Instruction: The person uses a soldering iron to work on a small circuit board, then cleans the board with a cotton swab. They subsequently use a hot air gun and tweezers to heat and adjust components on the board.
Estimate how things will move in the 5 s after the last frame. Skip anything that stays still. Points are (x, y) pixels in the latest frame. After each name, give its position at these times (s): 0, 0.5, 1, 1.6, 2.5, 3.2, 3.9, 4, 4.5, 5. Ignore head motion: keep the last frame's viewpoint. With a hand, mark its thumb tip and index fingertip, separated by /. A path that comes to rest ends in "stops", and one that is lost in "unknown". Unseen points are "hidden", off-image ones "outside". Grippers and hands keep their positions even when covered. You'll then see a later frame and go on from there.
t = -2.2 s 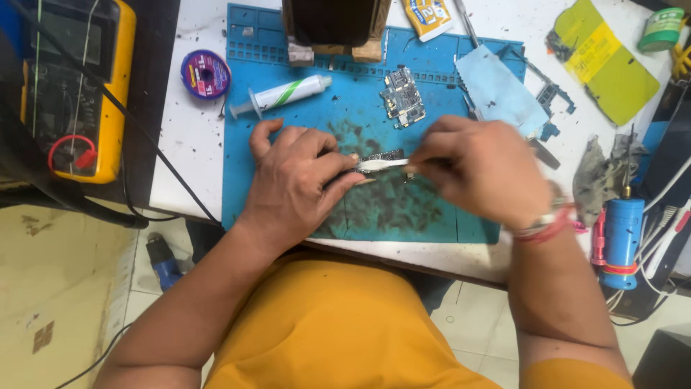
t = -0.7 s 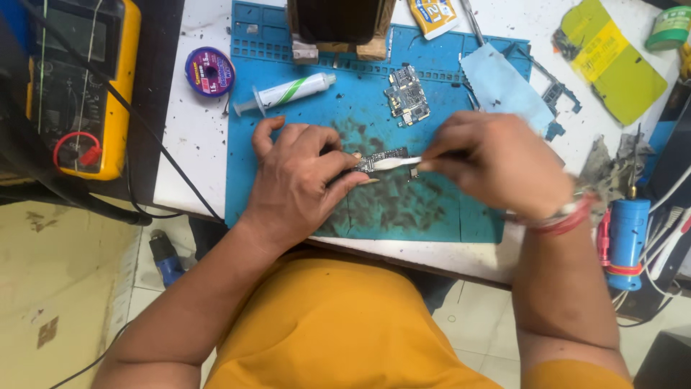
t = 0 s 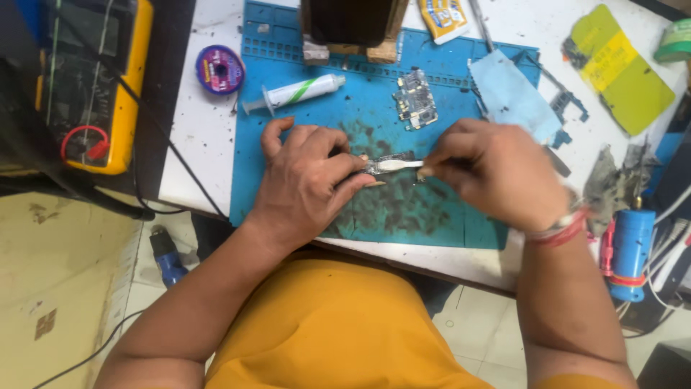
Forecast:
white and pink toothbrush: (399, 164) (390, 168) (380, 163) (377, 166) (411, 160) (398, 159) (388, 164) (376, 170) (412, 157) (374, 168)

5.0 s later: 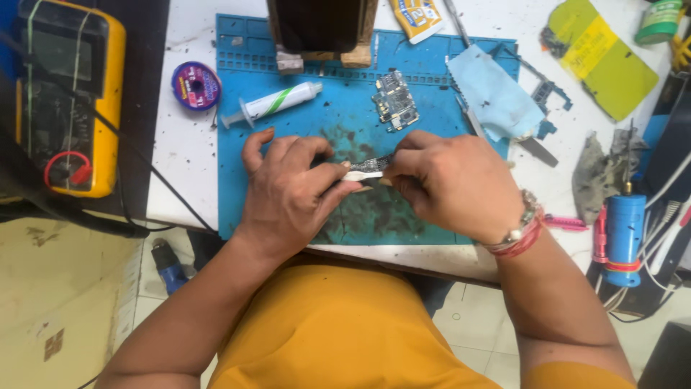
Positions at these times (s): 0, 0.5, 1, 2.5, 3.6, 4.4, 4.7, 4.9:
white and pink toothbrush: (363, 175) (400, 157) (362, 173) (394, 161) (389, 170) (384, 187) (378, 198) (373, 201)
left hand: (359, 190)/(345, 172) (360, 189)/(347, 169) (361, 189)/(343, 168) (381, 211)/(362, 139) stops
right hand: (410, 177)/(409, 173) (418, 163)/(415, 161) (409, 181)/(408, 176) (425, 167)/(437, 159) (411, 174)/(424, 167) (396, 191)/(407, 184) (394, 199)/(403, 191) (395, 199)/(401, 190)

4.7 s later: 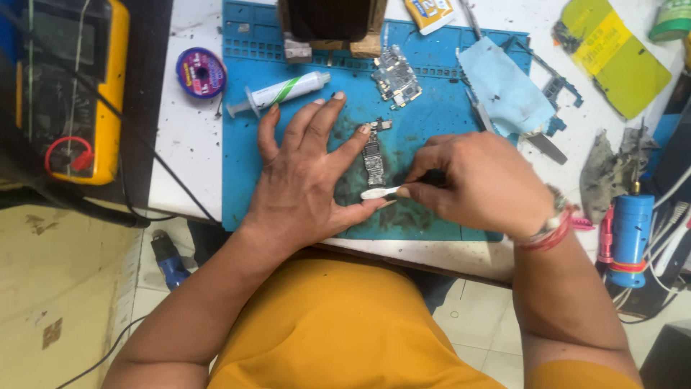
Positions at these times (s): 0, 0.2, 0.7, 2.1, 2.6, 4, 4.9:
white and pink toothbrush: (380, 192) (375, 195) (414, 138) (386, 171) (387, 173) (397, 173) (401, 170)
left hand: (381, 207)/(363, 133) (383, 208)/(364, 134) (381, 202)/(368, 137) (370, 181)/(363, 163) stops
right hand: (397, 194)/(406, 186) (398, 193)/(404, 185) (441, 156)/(452, 150) (404, 171)/(433, 162) (408, 173)/(436, 164) (402, 176)/(430, 164) (408, 174)/(440, 163)

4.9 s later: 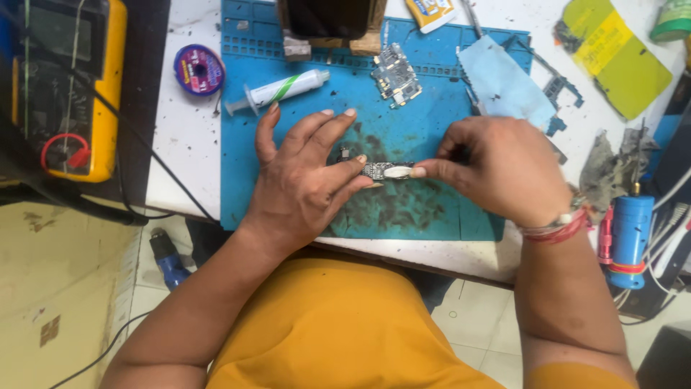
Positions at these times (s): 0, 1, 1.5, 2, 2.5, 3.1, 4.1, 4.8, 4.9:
white and pink toothbrush: (399, 171) (381, 171) (405, 166) (381, 164) (395, 172) (403, 172) (393, 169) (382, 175) (393, 177)

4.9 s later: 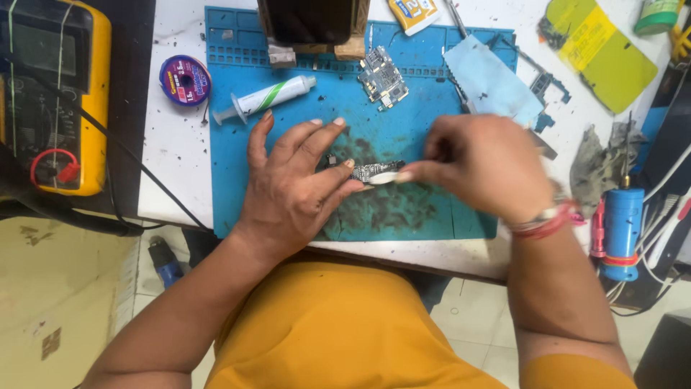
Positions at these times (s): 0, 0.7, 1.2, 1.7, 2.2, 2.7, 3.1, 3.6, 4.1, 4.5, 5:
white and pink toothbrush: (384, 177) (395, 165) (365, 175) (394, 173) (388, 166) (366, 171) (378, 173) (396, 171) (365, 177) (378, 169) (391, 159)
right hand: (407, 176)/(442, 160) (405, 171)/(438, 156) (388, 173)/(421, 156) (413, 177)/(447, 160) (399, 171)/(433, 156) (395, 173)/(432, 157) (401, 176)/(437, 160) (400, 174)/(435, 157) (396, 176)/(431, 161) (398, 172)/(436, 160) (402, 166)/(440, 154)

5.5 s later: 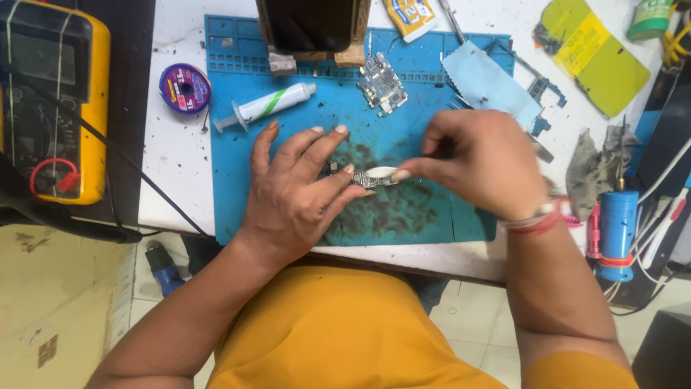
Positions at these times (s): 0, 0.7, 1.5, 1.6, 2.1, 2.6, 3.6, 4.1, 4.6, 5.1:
white and pink toothbrush: (382, 172) (393, 179) (373, 174) (367, 178) (416, 157) (429, 110) (426, 110) (393, 169) (384, 177) (377, 175)
right hand: (412, 175)/(443, 164) (408, 181)/(444, 170) (392, 175)/(432, 160) (391, 175)/(432, 160) (435, 163)/(469, 148) (450, 119)/(481, 114) (446, 119)/(477, 111) (412, 174)/(438, 160) (400, 179)/(428, 170) (401, 182)/(431, 172)

